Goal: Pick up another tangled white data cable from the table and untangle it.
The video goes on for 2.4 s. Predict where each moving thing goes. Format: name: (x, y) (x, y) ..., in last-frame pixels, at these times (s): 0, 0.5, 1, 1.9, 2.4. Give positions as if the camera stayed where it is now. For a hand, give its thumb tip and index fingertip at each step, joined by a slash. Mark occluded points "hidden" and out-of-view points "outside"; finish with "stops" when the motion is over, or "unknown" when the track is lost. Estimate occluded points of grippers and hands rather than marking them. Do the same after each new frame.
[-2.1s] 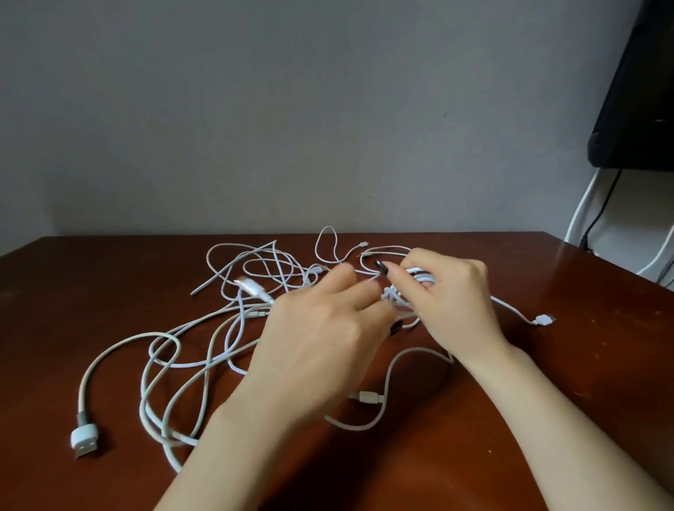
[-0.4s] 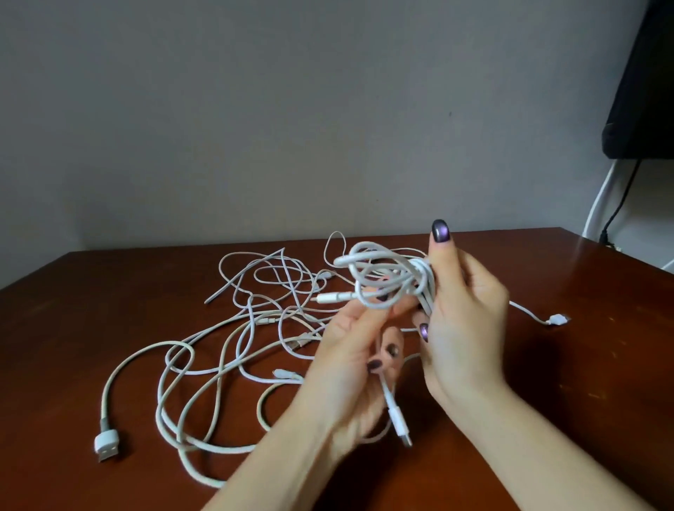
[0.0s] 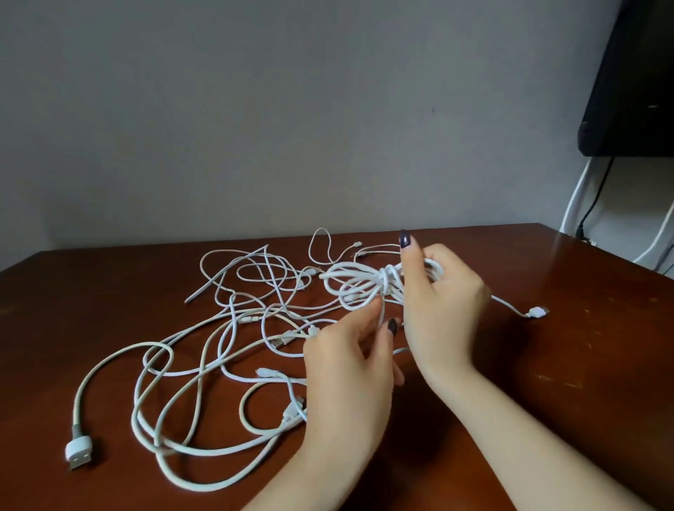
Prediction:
coiled white data cable: (381, 280) (377, 315) (360, 308) (389, 307) (389, 323)
left hand: (378, 315)/(406, 290) (370, 297)/(360, 291) (342, 287)/(356, 282) (391, 320)/(395, 297) (371, 319)/(412, 309)
right hand: (409, 234)/(417, 281) (360, 276)/(378, 301) (357, 245)/(378, 299) (389, 232)/(409, 284) (379, 256)/(398, 294)

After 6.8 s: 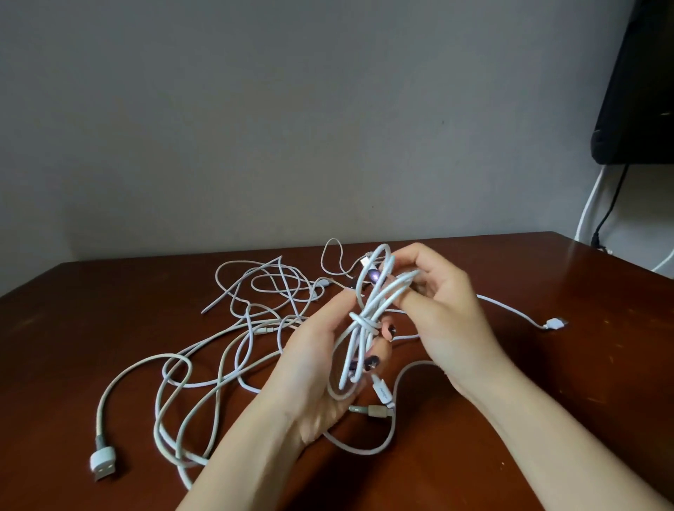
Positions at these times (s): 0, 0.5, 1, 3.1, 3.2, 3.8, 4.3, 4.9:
coiled white data cable: (366, 319) (369, 308) (369, 304) hidden hidden (351, 317) (335, 303) (354, 307)
left hand: (352, 308)/(372, 337) (400, 302)/(403, 315) (377, 288)/(408, 293) unknown
right hand: (370, 290)/(370, 278) (397, 306)/(389, 274) (377, 274)/(385, 264) unknown

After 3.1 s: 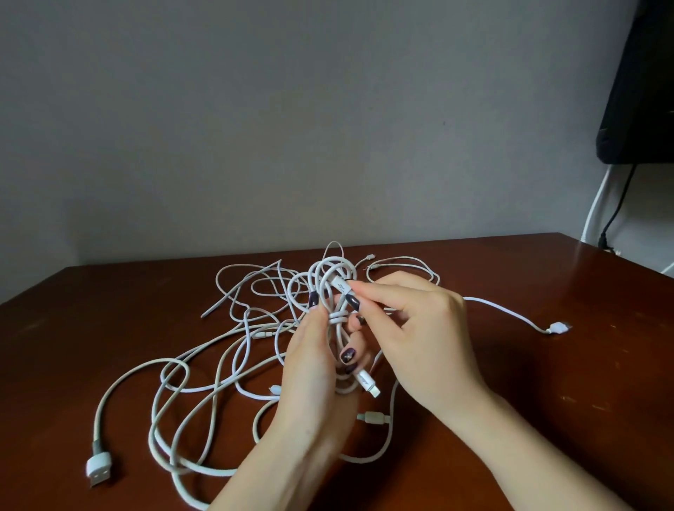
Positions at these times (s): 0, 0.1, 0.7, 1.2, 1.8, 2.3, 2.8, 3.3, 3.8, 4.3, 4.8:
coiled white data cable: hidden hidden (348, 322) (333, 308) (349, 312) (357, 316) (319, 314) (354, 309) stops

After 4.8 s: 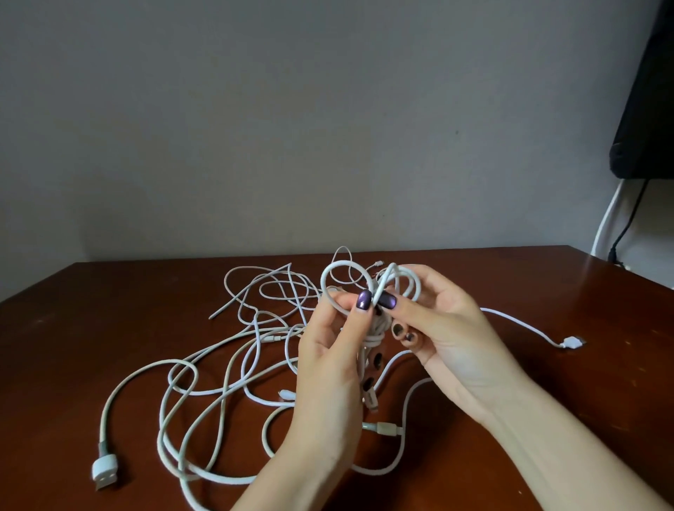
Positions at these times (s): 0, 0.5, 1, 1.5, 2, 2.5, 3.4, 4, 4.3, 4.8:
coiled white data cable: (372, 321) (366, 321) (364, 319) (374, 315) (382, 313) (384, 313) (380, 310) (378, 307) (368, 309) (382, 327)
left hand: (374, 300)/(377, 314) (375, 307)/(365, 288) (359, 305)/(345, 273) (369, 283)/(367, 261) (372, 292)/(397, 270) (379, 289)/(410, 272) (372, 324)/(378, 272) (373, 312)/(382, 264) (358, 307)/(372, 277) (408, 341)/(400, 283)
right hand: (378, 307)/(375, 282) (357, 309)/(381, 275) (362, 307)/(376, 289) (368, 299)/(383, 278) (371, 292)/(389, 286) (378, 297)/(381, 273) (388, 281)/(394, 280) (403, 274)/(395, 262) (387, 281)/(383, 273) (387, 283)/(386, 282)

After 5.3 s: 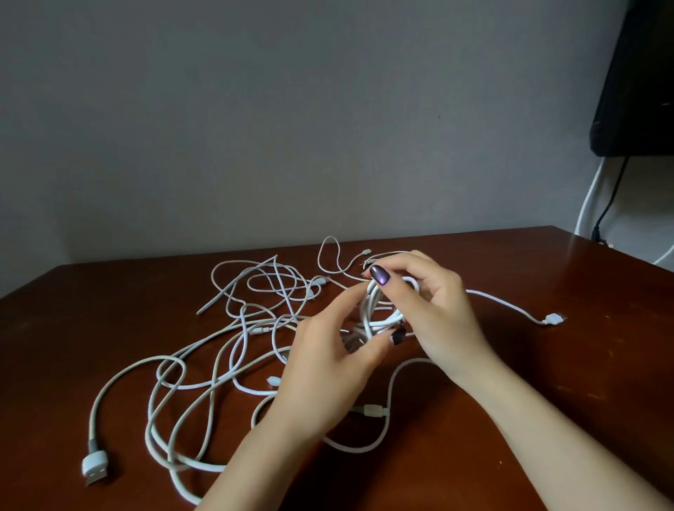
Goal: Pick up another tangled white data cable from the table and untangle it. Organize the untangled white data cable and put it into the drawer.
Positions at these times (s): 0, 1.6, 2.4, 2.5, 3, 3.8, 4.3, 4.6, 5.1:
coiled white data cable: (377, 314) hidden hidden hidden hidden outside outside outside outside
off-white USB cable with chunky plug: (164, 401) (164, 401) (164, 401) (164, 401) (164, 401) (164, 401) (164, 401) (164, 401) (191, 394)
right hand: (374, 272)/(362, 278) outside outside outside outside unknown

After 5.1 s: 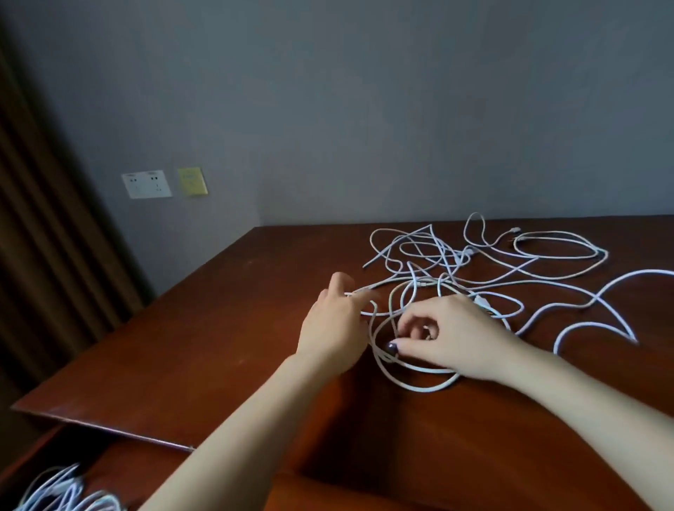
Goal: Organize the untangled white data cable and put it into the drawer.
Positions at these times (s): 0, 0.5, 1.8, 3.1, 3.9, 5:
off-white USB cable with chunky plug: (381, 316) (402, 238) outside (437, 74) (474, 220) (461, 239)
left hand: (359, 312)/(379, 290) (375, 208)/(384, 231) (298, 65)/(309, 73) (434, 34)/(438, 51) (508, 245)/(509, 242) (471, 252)/(501, 257)
right hand: (389, 344)/(399, 341) (427, 268)/(414, 248) outside (559, 80)/(542, 85) (495, 234)/(504, 250) (544, 250)/(573, 290)

